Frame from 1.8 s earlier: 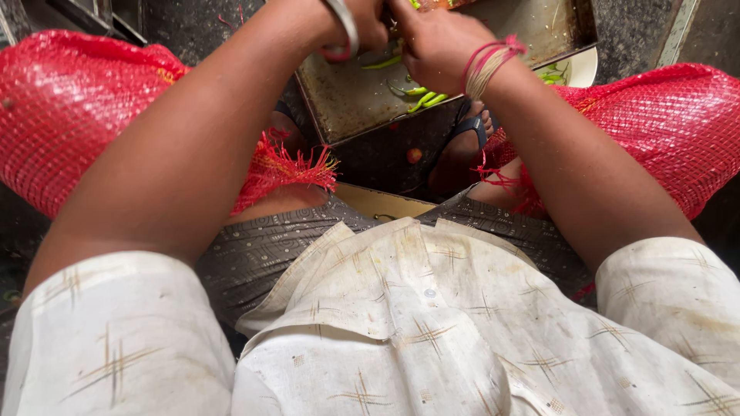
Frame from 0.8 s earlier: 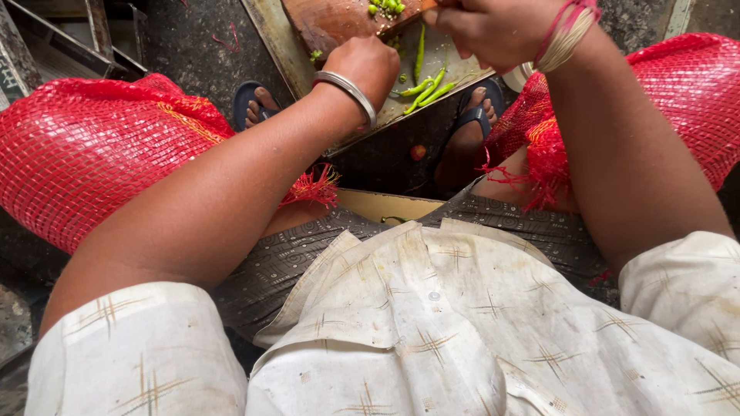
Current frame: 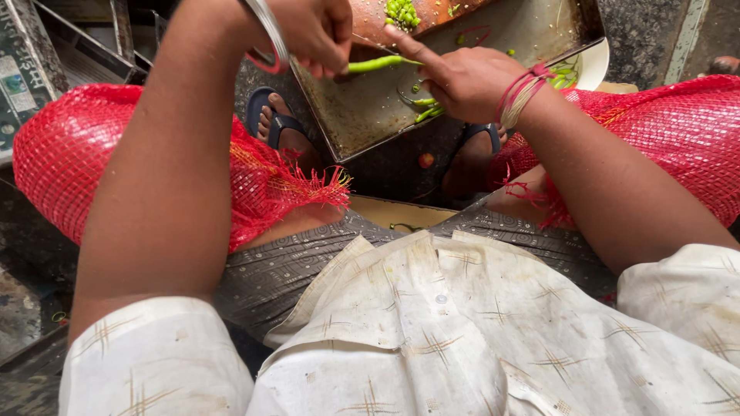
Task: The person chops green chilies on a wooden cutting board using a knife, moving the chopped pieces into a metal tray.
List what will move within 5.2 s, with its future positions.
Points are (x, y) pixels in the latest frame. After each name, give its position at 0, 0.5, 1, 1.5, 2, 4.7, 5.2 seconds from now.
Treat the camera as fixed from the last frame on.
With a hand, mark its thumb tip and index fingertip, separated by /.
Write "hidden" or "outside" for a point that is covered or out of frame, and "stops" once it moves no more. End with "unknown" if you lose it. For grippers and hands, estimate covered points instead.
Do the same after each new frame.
knife with pink handle: (387, 49) (438, 24) (450, 5) (424, 12) (400, 14) hidden hidden
long green chili: (375, 64) (358, 34) (363, 29) (382, 18) (379, 17) hidden (390, 23)
left hand: (333, 74)/(327, 73) (330, 21)/(330, 28) (346, 26)/(344, 16) (356, 29)/(355, 24) (356, 25)/(356, 23) unknown
right hand: (430, 87)/(393, 26) (472, 53)/outside (453, 36)/outside (437, 43)/outside (402, 38)/(405, 11) (414, 41)/(410, 34) (407, 40)/(407, 26)

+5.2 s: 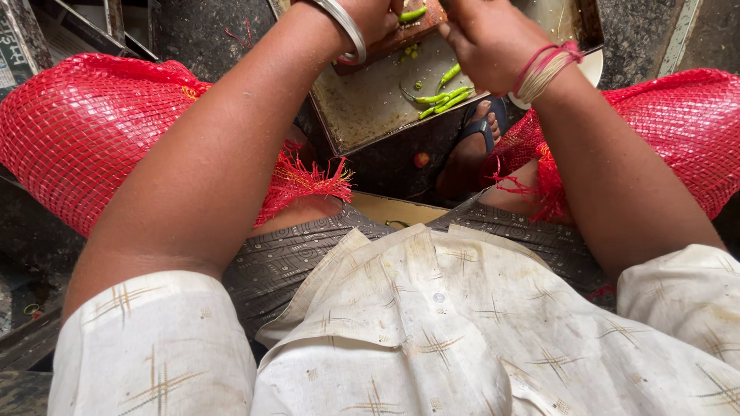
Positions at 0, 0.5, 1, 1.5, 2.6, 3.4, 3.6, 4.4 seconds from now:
knife with pink handle: hidden hidden hidden hidden outside outside (428, 5) (432, 10)
long green chili: (410, 15) (410, 17) (410, 20) (409, 13) (410, 0) (416, 13) stops
right hand: (438, 30)/(437, 17) (437, 34)/outside (434, 34)/outside (429, 35)/outside (449, 34)/(469, 34) (453, 39)/(472, 40) (438, 47)/(458, 39) (439, 47)/(461, 36)

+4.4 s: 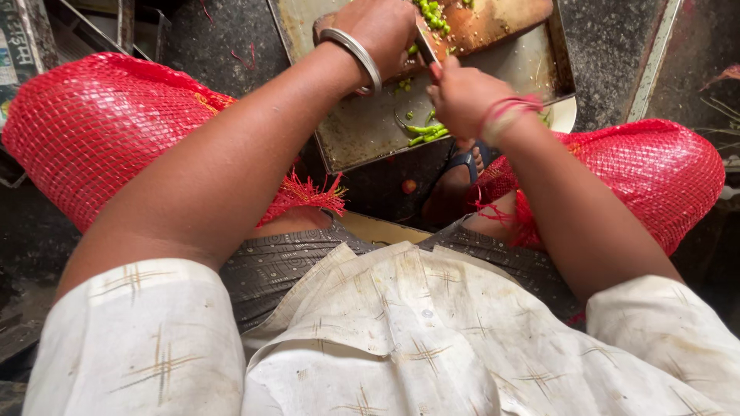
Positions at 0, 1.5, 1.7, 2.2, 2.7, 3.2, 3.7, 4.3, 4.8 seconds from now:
knife with pink handle: (425, 49) (420, 39) (417, 39) (421, 40) (419, 38) (419, 42) (417, 42) (433, 44) (443, 45)
left hand: (398, 44)/(403, 43) (399, 30)/(397, 26) (401, 51)/(406, 47) (396, 39)/(393, 35) (397, 44)/(394, 37) (400, 51)/(398, 47) (408, 49)/(404, 41) (414, 49)/(411, 40) (419, 45)/(412, 40)
right hand: (430, 82)/(449, 74) (427, 83)/(446, 80) (414, 70)/(434, 65) (429, 80)/(451, 82) (428, 79)/(446, 71) (417, 75)/(438, 62) (415, 75)/(437, 57) (440, 83)/(456, 86) (451, 90)/(461, 93)

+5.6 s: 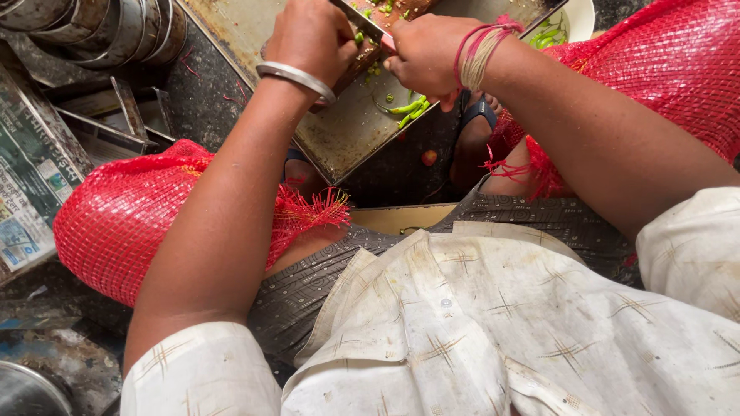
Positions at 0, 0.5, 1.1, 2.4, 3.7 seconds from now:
knife with pink handle: (368, 27) (363, 24) (366, 30) (364, 30) (377, 51)
left hand: (353, 43)/(350, 36) (357, 45)/(353, 39) (356, 40)/(350, 36) (357, 46)/(353, 42) (349, 91)/(350, 88)
right hand: (390, 65)/(411, 60) (383, 63)/(398, 52) (381, 67)/(397, 52) (390, 75)/(396, 39) (418, 99)/(427, 73)

